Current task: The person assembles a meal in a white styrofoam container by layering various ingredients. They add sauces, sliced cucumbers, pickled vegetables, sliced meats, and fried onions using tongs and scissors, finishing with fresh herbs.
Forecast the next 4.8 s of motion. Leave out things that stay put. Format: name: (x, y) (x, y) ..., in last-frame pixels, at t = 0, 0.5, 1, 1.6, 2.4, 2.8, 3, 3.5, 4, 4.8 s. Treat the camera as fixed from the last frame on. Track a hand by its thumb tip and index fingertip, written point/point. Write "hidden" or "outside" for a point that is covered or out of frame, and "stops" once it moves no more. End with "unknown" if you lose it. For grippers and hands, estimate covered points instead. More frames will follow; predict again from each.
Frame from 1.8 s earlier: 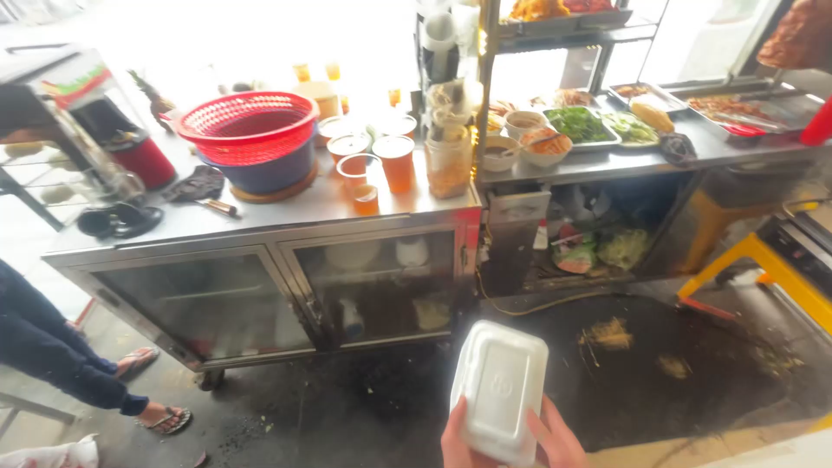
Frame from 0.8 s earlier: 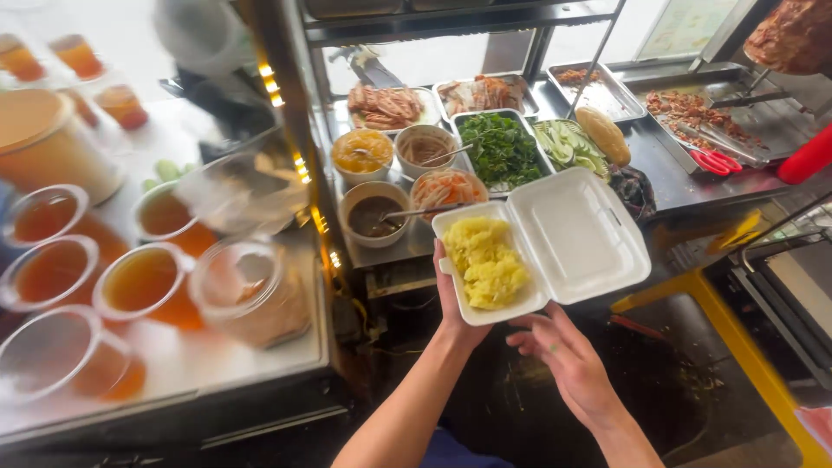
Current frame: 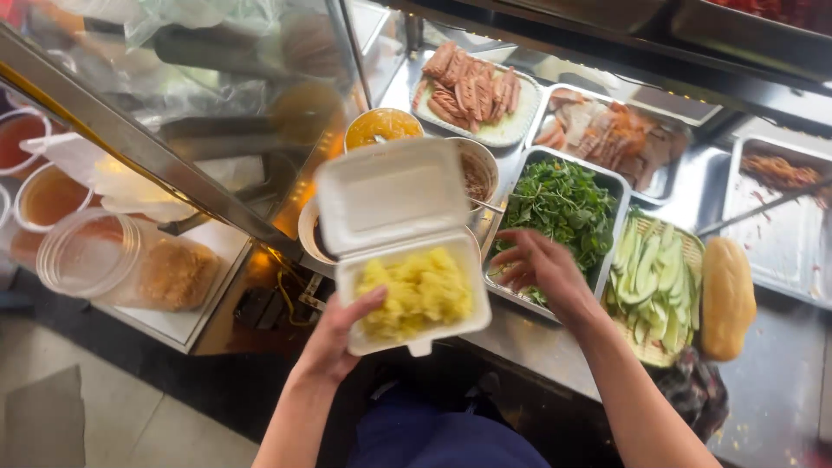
white styrofoam clamshell container: (403, 247) (373, 233) (348, 217) (349, 215) (385, 152) (387, 164) (380, 153) (392, 164) (391, 162) (377, 154)
long-handled metal pâté spoon: (484, 204) (478, 179) (464, 188) (471, 200) (475, 181) (448, 255) (454, 245) (474, 213) (506, 207) (507, 204)
left hand: (398, 288)/(397, 273) (343, 268)/(360, 253) (322, 238)/(348, 236) (325, 235)/(352, 234) (400, 183)/(406, 178) (379, 185)/(413, 183) (364, 186)/(395, 169) (376, 194)/(404, 179) (365, 186)/(396, 170) (365, 203)/(394, 184)
right hand: (518, 231)/(500, 235) (488, 172)/(483, 179) (472, 189)/(473, 195) (498, 192)/(484, 204) (496, 245)/(496, 224) (476, 309)/(472, 291) (529, 298)/(515, 286) (528, 260)/(522, 249) (582, 260)/(563, 270) (562, 221)/(552, 218)

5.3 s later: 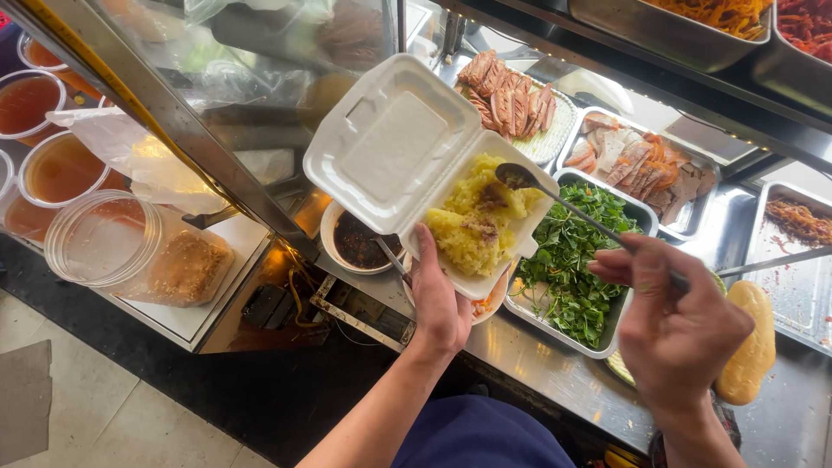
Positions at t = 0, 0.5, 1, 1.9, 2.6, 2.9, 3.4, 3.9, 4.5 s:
white styrofoam clamshell container: (432, 175) (453, 182) (431, 174) (391, 244) (402, 205) (415, 185) (419, 178) (425, 197) (430, 203)
long-handled metal pâté spoon: (581, 216) (545, 215) (592, 225) (512, 203) (494, 226) (463, 259) (522, 244) (534, 226) (553, 212)
left hand: (420, 229)/(434, 205) (414, 222)/(452, 206) (399, 218)/(432, 196) (339, 274)/(378, 261) (368, 236)/(407, 223) (380, 208)/(415, 195) (384, 212)/(419, 195) (393, 236)/(434, 218) (393, 239)/(435, 225)
right hand: (639, 249)/(626, 241) (564, 290)/(570, 272) (645, 285)/(639, 266) (520, 189)/(519, 199) (578, 256)/(557, 250) (508, 309)/(503, 299) (598, 266)/(585, 254) (607, 235)/(593, 228) (626, 229)/(615, 217)

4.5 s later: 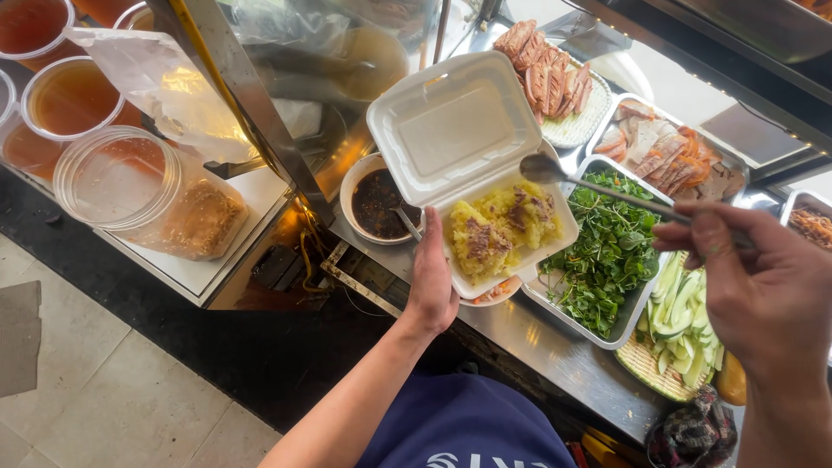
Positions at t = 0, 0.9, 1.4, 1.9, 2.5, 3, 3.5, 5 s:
white styrofoam clamshell container: (473, 174) (447, 174) (446, 186) (567, 237) (789, 419) (762, 413) (809, 427) (809, 427)
long-handled metal pâté spoon: (619, 196) (606, 228) (581, 211) (563, 204) (546, 197) stops
dark patterned cloth: (692, 432) (692, 432) (692, 432) (692, 432) outside outside outside (188, 328)
left hand: (431, 209)/(471, 199) (404, 203)/(444, 189) (388, 211)/(437, 202) (488, 233)/(520, 228) (715, 390)/(737, 400) (716, 377)/(713, 387) (772, 456)/(748, 415) (385, 335)/(396, 338)
right hand: (692, 222)/(679, 208) (669, 263)/(660, 246) (609, 232)/(608, 223) (666, 348)/(669, 332) outside unknown

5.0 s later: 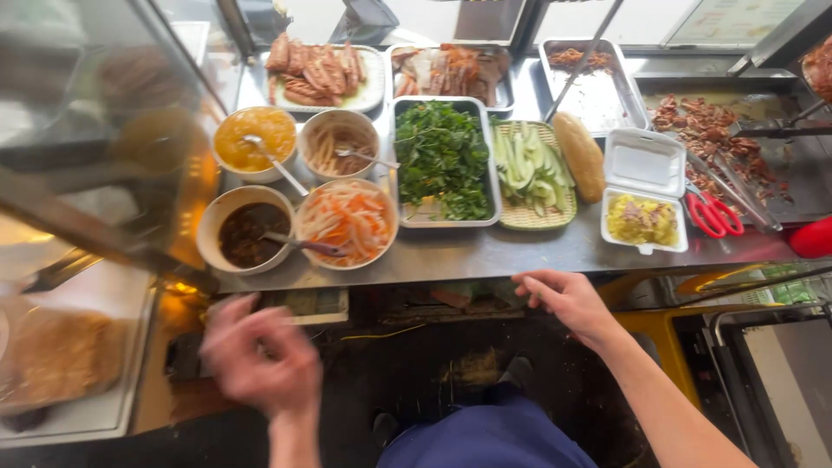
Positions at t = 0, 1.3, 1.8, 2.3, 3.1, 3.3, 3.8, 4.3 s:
red-handled scissors: (706, 208) (706, 208) (692, 200) (713, 198) (690, 259) (684, 259) (695, 258) (692, 259)
cucumber slice: hidden hidden hidden (522, 146) (647, 207) (642, 211) stops
left hand: (255, 317)/(273, 315) (503, 154)/(491, 142) (497, 147)/(496, 126) (507, 132)/(497, 120) (621, 201)/(610, 204) (619, 204)/(610, 208) (617, 207)/(603, 211) (625, 206)/(615, 204)
right hand: (526, 282)/(514, 281) (708, 224)/(707, 216) (692, 225)/(695, 210) (701, 211)/(701, 227) (679, 271)/(647, 274) (676, 271)/(644, 274) (681, 267)/(657, 279) (678, 266)/(652, 280)

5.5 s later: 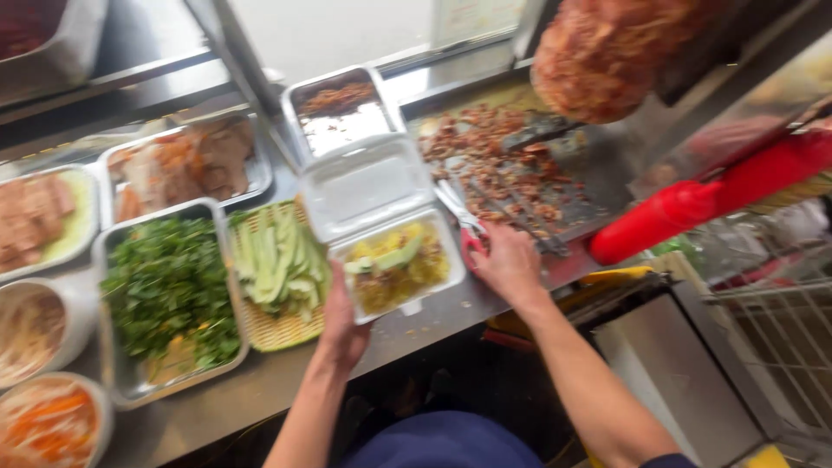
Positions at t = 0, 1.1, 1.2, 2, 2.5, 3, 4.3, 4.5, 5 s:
white styrofoam clamshell container: (381, 226) (370, 257) (369, 257) (368, 264) (368, 266) (374, 263) (320, 248) (171, 357) outside
cucumber slice: (387, 257) (359, 295) (357, 297) (366, 301) (367, 303) (370, 301) (332, 284) (202, 395) outside
red squeeze bottle: (653, 222) (464, 271) (444, 291) (455, 319) (488, 310) (508, 303) hidden hidden (634, 240)
metal tongs: (520, 214) (520, 214) (520, 214) (520, 214) (520, 214) (520, 214) (520, 214) (524, 208) (534, 195)
left hand: (334, 254)/(369, 248) (318, 288)/(363, 274) (321, 289)/(359, 276) (314, 303)/(359, 288) (311, 306)/(361, 293) (315, 301)/(365, 288) (265, 311)/(315, 274) (130, 461)/(191, 385) outside
right hand: (471, 253)/(479, 229) (418, 306)/(438, 237) (416, 318)/(436, 249) (453, 319)/(472, 273) (494, 313)/(519, 263) (524, 298)/(549, 247) (556, 196)/(544, 196) (427, 245)/(410, 238) (515, 223)/(538, 213)

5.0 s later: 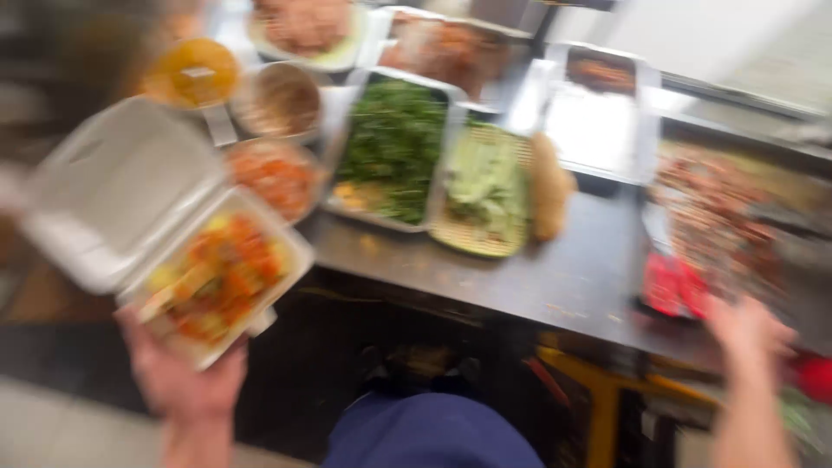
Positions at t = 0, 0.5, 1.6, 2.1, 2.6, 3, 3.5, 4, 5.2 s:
white styrofoam clamshell container: (169, 231) (91, 262) (117, 221) (118, 210) (112, 237) (121, 227) (135, 206) (153, 187) (222, 84)
cucumber slice: (268, 271) (112, 306) (138, 252) (127, 251) (117, 281) (124, 267) (133, 257) (142, 236) (211, 127)
metal tongs: (731, 273) hidden (271, 160) (236, 210) (305, 203) (300, 177) (274, 193) (364, 156) (439, 46)
bunch of pickled carrot and daikon strips: hidden hidden (186, 149) (136, 234) (147, 256) (153, 243) (170, 235) (179, 219) (247, 109)
left hand: (121, 313)/(160, 268) (30, 336)/(100, 290) (59, 283)/(131, 239) (65, 271)/(140, 233) (58, 299)/(123, 260) (67, 285)/(134, 247) (78, 269)/(145, 232) (82, 242)/(158, 206) (160, 111)/(227, 107)

